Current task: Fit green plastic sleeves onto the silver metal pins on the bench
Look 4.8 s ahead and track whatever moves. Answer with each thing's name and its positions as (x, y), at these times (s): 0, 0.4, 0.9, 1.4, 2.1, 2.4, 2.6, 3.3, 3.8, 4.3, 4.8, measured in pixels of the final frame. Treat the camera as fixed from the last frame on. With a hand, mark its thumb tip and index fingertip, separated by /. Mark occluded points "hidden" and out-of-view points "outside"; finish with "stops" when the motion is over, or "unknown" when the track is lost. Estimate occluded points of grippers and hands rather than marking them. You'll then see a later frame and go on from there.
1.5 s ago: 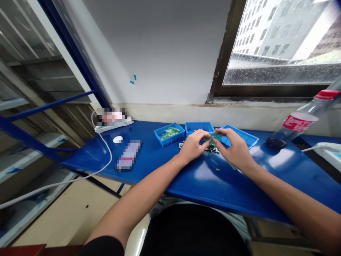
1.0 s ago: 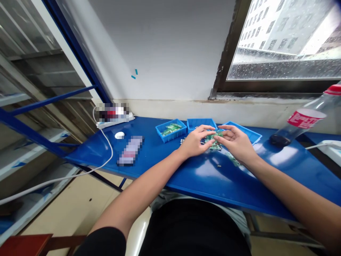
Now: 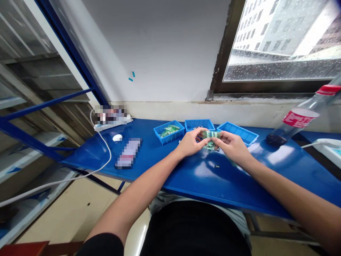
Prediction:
small clear bag of green plastic sleeves: (212, 134) (211, 134) (210, 134) (211, 135) (209, 133) (211, 135) (212, 135) hidden hidden (171, 128) (171, 128)
left hand: (211, 140)/(211, 135) (211, 139)/(212, 129) (207, 136)/(210, 131) (209, 137)/(206, 133) (210, 138)/(207, 128) (208, 136)/(206, 129) (211, 138)/(210, 133) (179, 126)/(180, 125) (188, 127)/(181, 127) (201, 133)/(204, 129) (206, 138)/(209, 135)
right hand: (212, 139)/(213, 140) (213, 137)/(215, 132) (224, 129)/(214, 134) (214, 137)/(217, 136) (212, 139)/(212, 136) (213, 136)/(217, 137) (213, 138)/(215, 136) (208, 145)/(204, 140) (202, 158)/(195, 151) (207, 150)/(200, 148) (207, 148)/(204, 149)

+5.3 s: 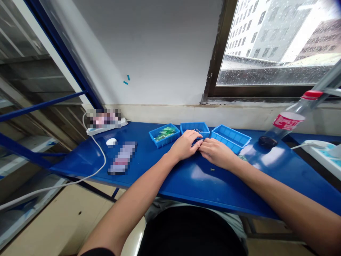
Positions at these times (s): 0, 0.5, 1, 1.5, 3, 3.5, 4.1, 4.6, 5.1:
left hand: (201, 142)/(204, 140) (201, 141)/(204, 140) (201, 140)/(204, 138) (203, 142)/(206, 139) (208, 144)/(209, 138) (203, 141)/(205, 139) (203, 140)/(203, 140) (204, 142)/(209, 133) (206, 143)/(208, 139)
right hand: (202, 152)/(199, 154) (201, 150)/(200, 153) (207, 144)/(204, 143) (208, 141)/(208, 140) (208, 142)/(208, 141) (205, 144)/(204, 141) (208, 139)/(207, 135) (208, 146)/(206, 139) (206, 144)/(206, 143)

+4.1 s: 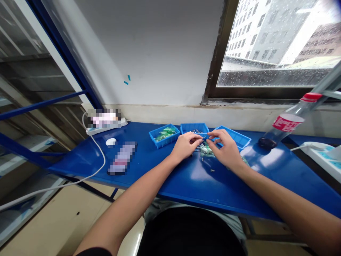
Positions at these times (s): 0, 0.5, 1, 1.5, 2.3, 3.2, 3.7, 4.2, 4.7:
small clear bag of green plastic sleeves: (206, 150) (206, 150) (206, 150) (206, 150) (206, 150) (205, 151) (205, 147) (205, 138) (206, 139)
left hand: (202, 141)/(203, 140) (204, 143)/(209, 134) (206, 143)/(208, 140) (204, 150)/(209, 132) (204, 141)/(204, 129) (199, 149)/(204, 149) (205, 152)/(206, 144) (202, 142)/(201, 131) (205, 146)/(209, 140)
right hand: (208, 140)/(207, 136) (208, 146)/(206, 140) (206, 145)/(206, 143) (206, 146)/(207, 147) (205, 144)/(206, 145) (204, 139)/(207, 147) (207, 141)/(207, 142) (206, 142)/(208, 138) (211, 137)/(209, 133)

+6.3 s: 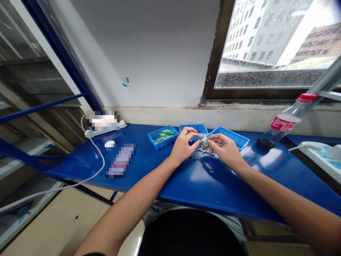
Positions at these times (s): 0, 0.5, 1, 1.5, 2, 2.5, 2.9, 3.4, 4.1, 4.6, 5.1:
small clear bag of green plastic sleeves: (204, 141) (204, 140) (203, 143) (202, 141) (204, 143) (202, 140) (203, 142) (196, 132) hidden hidden hidden
left hand: (201, 141)/(201, 138) (200, 140)/(202, 136) (202, 142)/(202, 138) (202, 143)/(205, 140) (203, 145)/(203, 140) (202, 141)/(202, 135) (199, 142)/(203, 138) (197, 137)/(197, 135) (180, 132)/(176, 132) (183, 133)/(176, 133) (188, 135)/(186, 126)
right hand: (207, 140)/(210, 141) (208, 139)/(207, 138) (205, 143)/(208, 142) (208, 139)/(205, 138) (207, 141)/(209, 142) (206, 143)/(208, 136) (207, 142)/(207, 140) (209, 141)/(205, 143) (198, 159)/(194, 152) (199, 158)/(193, 156) (201, 157)/(196, 159)

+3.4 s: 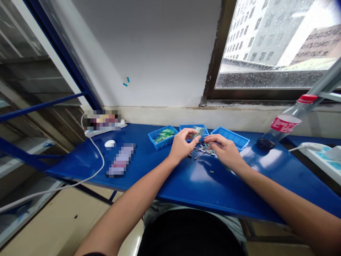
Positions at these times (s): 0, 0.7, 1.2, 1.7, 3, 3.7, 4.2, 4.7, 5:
small clear bag of green plastic sleeves: (196, 132) hidden hidden hidden (167, 133) stops
left hand: (197, 137)/(198, 135) (180, 132)/(176, 132) (183, 133)/(176, 133) (189, 135)/(187, 126) (206, 145)/(209, 145) (201, 152)/(204, 131) (201, 142)/(200, 126) (205, 143)/(205, 142) (204, 142)/(198, 143)
right hand: (210, 142)/(205, 143) (198, 159)/(194, 152) (199, 158)/(194, 156) (201, 157)/(196, 159) (207, 146)/(206, 144) (204, 149)/(205, 150) (205, 146)/(206, 149) (204, 146)/(203, 146) (203, 146)/(203, 148)

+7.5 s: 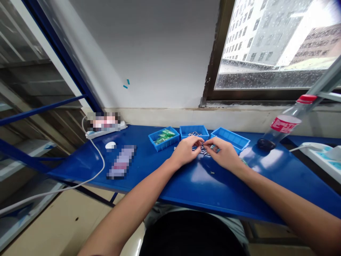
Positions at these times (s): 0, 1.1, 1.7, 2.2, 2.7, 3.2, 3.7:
silver metal pin: (203, 144) (205, 145) (205, 147) (204, 145) (204, 143) (205, 136) hidden
left hand: (199, 148)/(204, 144) (206, 147)/(206, 145) (204, 151)/(207, 134) (205, 145)/(205, 141) (203, 146)/(205, 145) (201, 154)/(203, 154) (198, 151)/(201, 150)
right hand: (206, 147)/(204, 146) (204, 148)/(204, 146) (207, 147)/(209, 149) (203, 147)/(202, 148) (205, 143)/(204, 146) (205, 135)/(205, 144) (204, 144)/(206, 148)

